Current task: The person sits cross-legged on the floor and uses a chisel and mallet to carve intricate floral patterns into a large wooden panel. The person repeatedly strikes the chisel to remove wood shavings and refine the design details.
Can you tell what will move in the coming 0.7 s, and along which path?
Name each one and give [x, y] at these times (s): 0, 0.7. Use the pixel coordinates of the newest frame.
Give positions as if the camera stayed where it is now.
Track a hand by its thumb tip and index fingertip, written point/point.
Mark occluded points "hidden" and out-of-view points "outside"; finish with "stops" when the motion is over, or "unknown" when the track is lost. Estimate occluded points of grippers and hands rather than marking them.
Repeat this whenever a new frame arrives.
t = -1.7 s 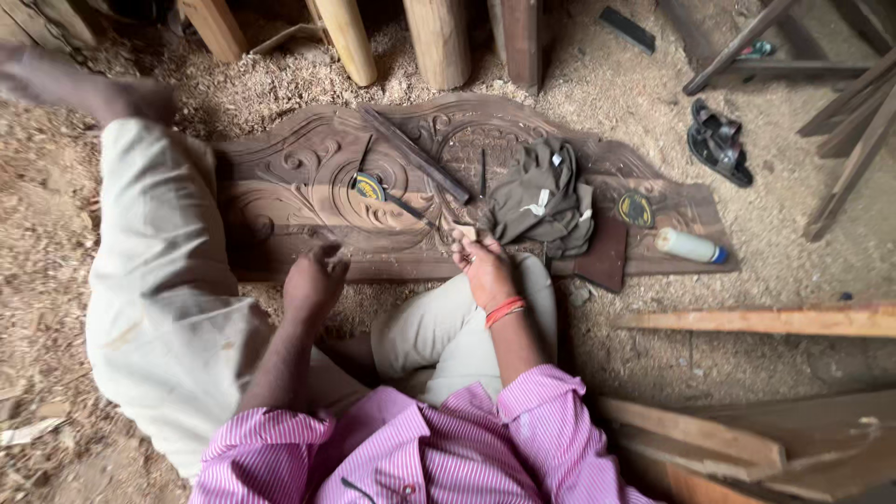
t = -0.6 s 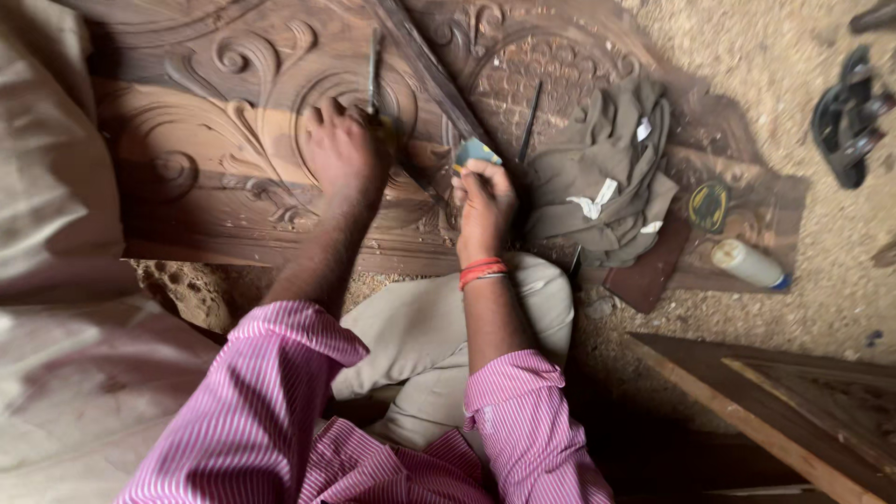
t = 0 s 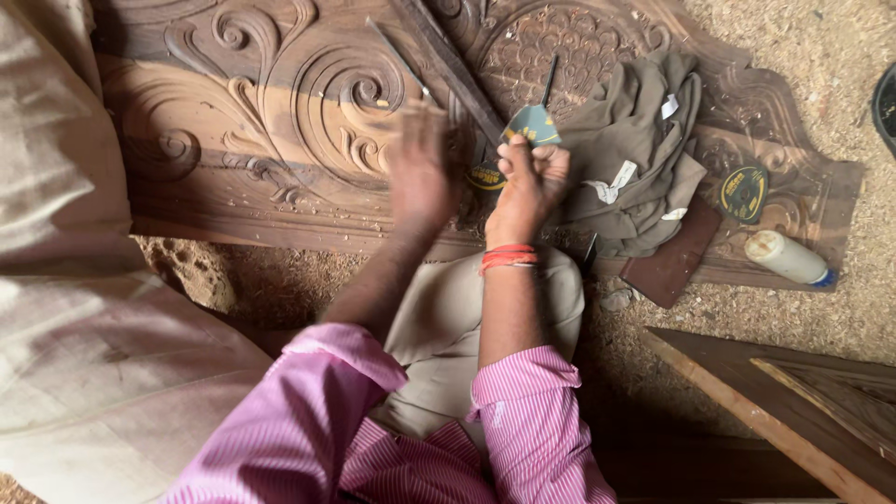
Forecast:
folded green and yellow sandpaper piece: [531, 126] [556, 122]
thin metal chisel: [403, 62] [459, 119]
left hand: [444, 171]/[442, 113] [479, 188]/[490, 172]
right hand: [519, 141]/[537, 151] [545, 133]/[559, 129]

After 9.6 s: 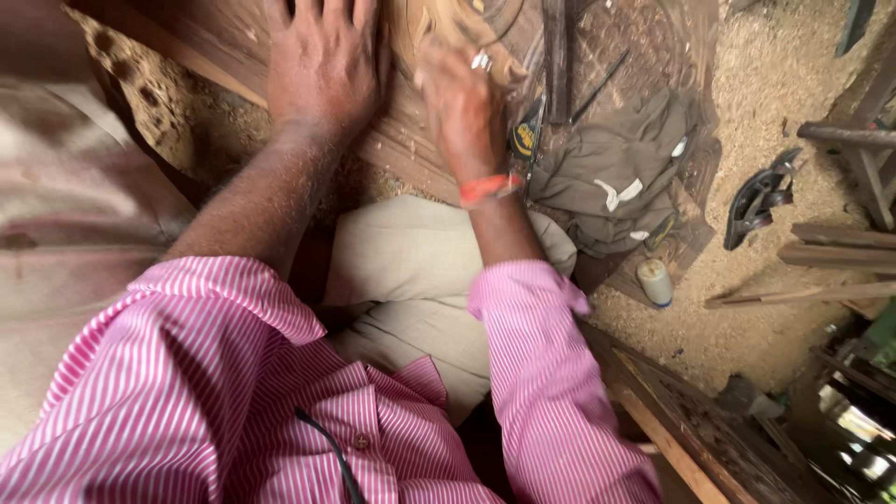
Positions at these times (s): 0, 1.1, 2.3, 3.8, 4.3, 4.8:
right hand: [431, 76]/[421, 61] [502, 105]/[494, 91] [495, 63]/[504, 34] [509, 61]/[515, 31] [533, 64]/[529, 44] [536, 54]/[535, 35]

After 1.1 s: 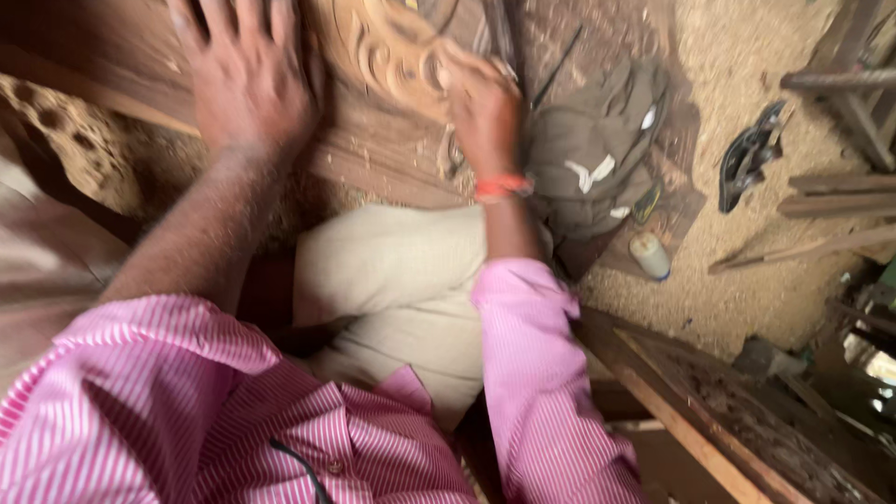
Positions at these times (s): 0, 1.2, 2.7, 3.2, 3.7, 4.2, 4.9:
left hand: [301, 39]/outside [303, 26]/outside [310, 35]/outside [307, 20]/outside stops
right hand: [446, 90]/[435, 77] [433, 48]/[436, 15] [446, 44]/[446, 11] [473, 43]/[466, 22] [476, 32]/[471, 12] [472, 58]/[460, 33] [469, 36]/[469, 20]

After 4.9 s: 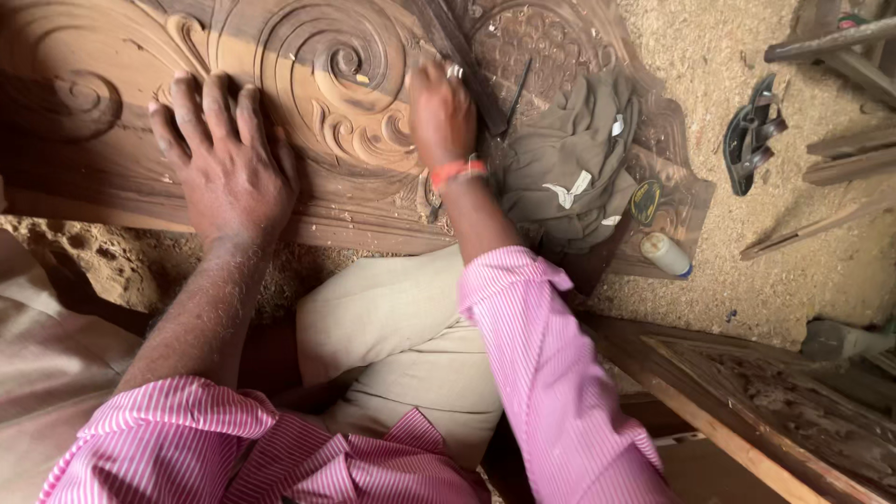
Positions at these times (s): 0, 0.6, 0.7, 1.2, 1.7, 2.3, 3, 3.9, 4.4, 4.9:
folded green and yellow sandpaper piece: hidden hidden hidden [433, 71] [529, 80] [424, 21] outside [419, 50] [428, 41] [438, 31]
long dark wooden mallet stick: [459, 56] [459, 56] [459, 56] [459, 56] [556, 26] [533, 87] stops
right hand: [425, 98]/[423, 84] [421, 82]/[421, 71] [426, 77]/[425, 62] [433, 77]/[435, 64] [523, 84]/[521, 79] [432, 28]/[423, 27] [383, 18]/outside [440, 62]/[436, 51] [437, 64]/[437, 38] [433, 62]/[434, 39]

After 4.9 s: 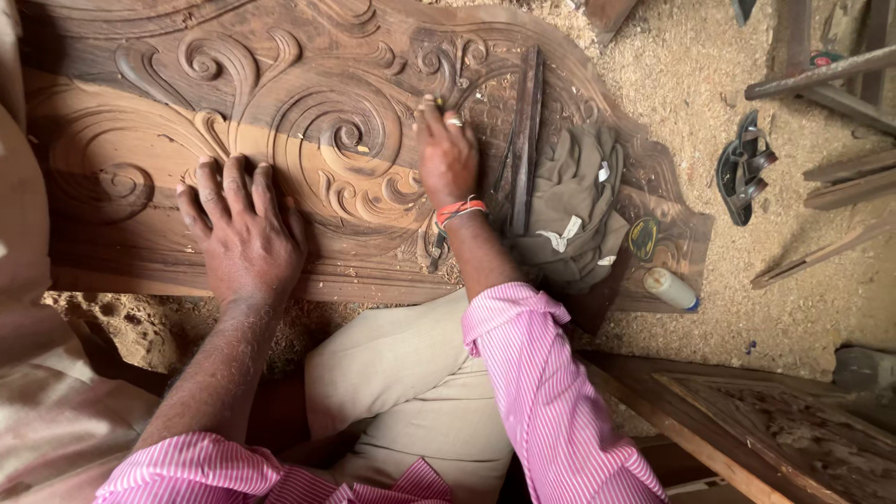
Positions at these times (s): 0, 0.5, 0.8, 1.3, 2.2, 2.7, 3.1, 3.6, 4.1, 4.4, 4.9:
folded green and yellow sandpaper piece: [433, 102] [429, 97] [431, 95] [433, 91] [418, 215] [393, 237] [415, 241] [374, 265] [367, 258] [369, 252] [374, 243]
left hand: [289, 201]/[255, 163] [292, 200]/[256, 159] [286, 194]/[253, 159] [284, 195]/[248, 158] [281, 206]/[247, 171] [317, 292]/[284, 208] [315, 306]/[285, 225] [290, 280]/[286, 221] [276, 278]/[285, 219] [281, 281]/[282, 219] [252, 274]/[279, 215]
right hand: [430, 129]/[429, 109] [433, 131]/[429, 109] [424, 127]/[423, 109] [431, 122]/[424, 103] [424, 221]/[416, 216] [410, 247]/[407, 243] [403, 259]/[400, 257] [377, 284]/[369, 271] [399, 273]/[359, 272] [372, 270]/[326, 271] [401, 259]/[356, 261]

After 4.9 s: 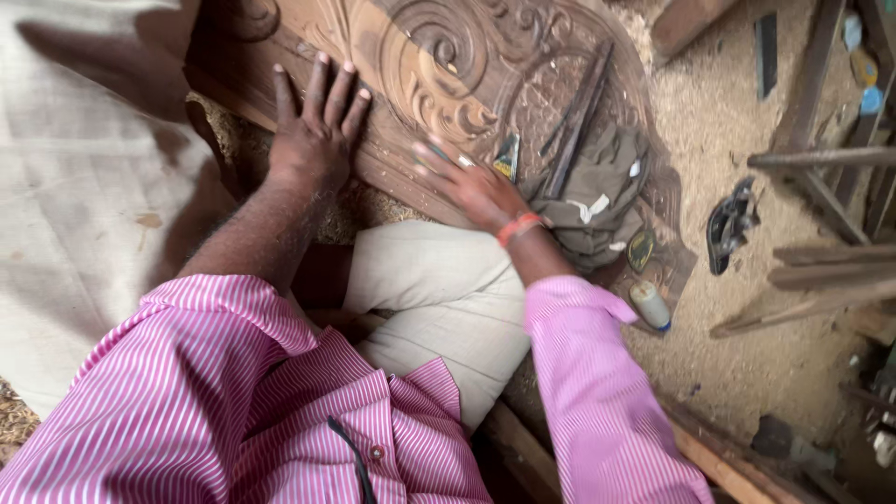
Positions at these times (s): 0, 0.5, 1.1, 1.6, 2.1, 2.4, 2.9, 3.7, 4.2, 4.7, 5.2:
folded green and yellow sandpaper piece: [433, 154] [444, 167] [406, 139] [393, 116] [474, 161] [470, 177] [481, 171] [478, 153] [480, 147] hidden hidden
left hand: [320, 132]/[368, 88] [317, 130]/[370, 89] [341, 146]/[364, 85] [344, 152]/[370, 88] [322, 132]/[375, 93] [340, 143]/[374, 97] [355, 158]/[375, 100] [366, 171]/[377, 98] [357, 151]/[389, 93] [340, 135]/[384, 94] [336, 134]/[385, 95]
right hand: [449, 180]/[411, 164] [469, 181]/[425, 171] [436, 161]/[397, 137] [405, 147]/[384, 122] [461, 175]/[467, 168] [447, 188]/[463, 176] [463, 168]/[492, 147] [466, 166]/[486, 125] [472, 146]/[479, 133] [473, 143]/[478, 140] [452, 135]/[456, 134]

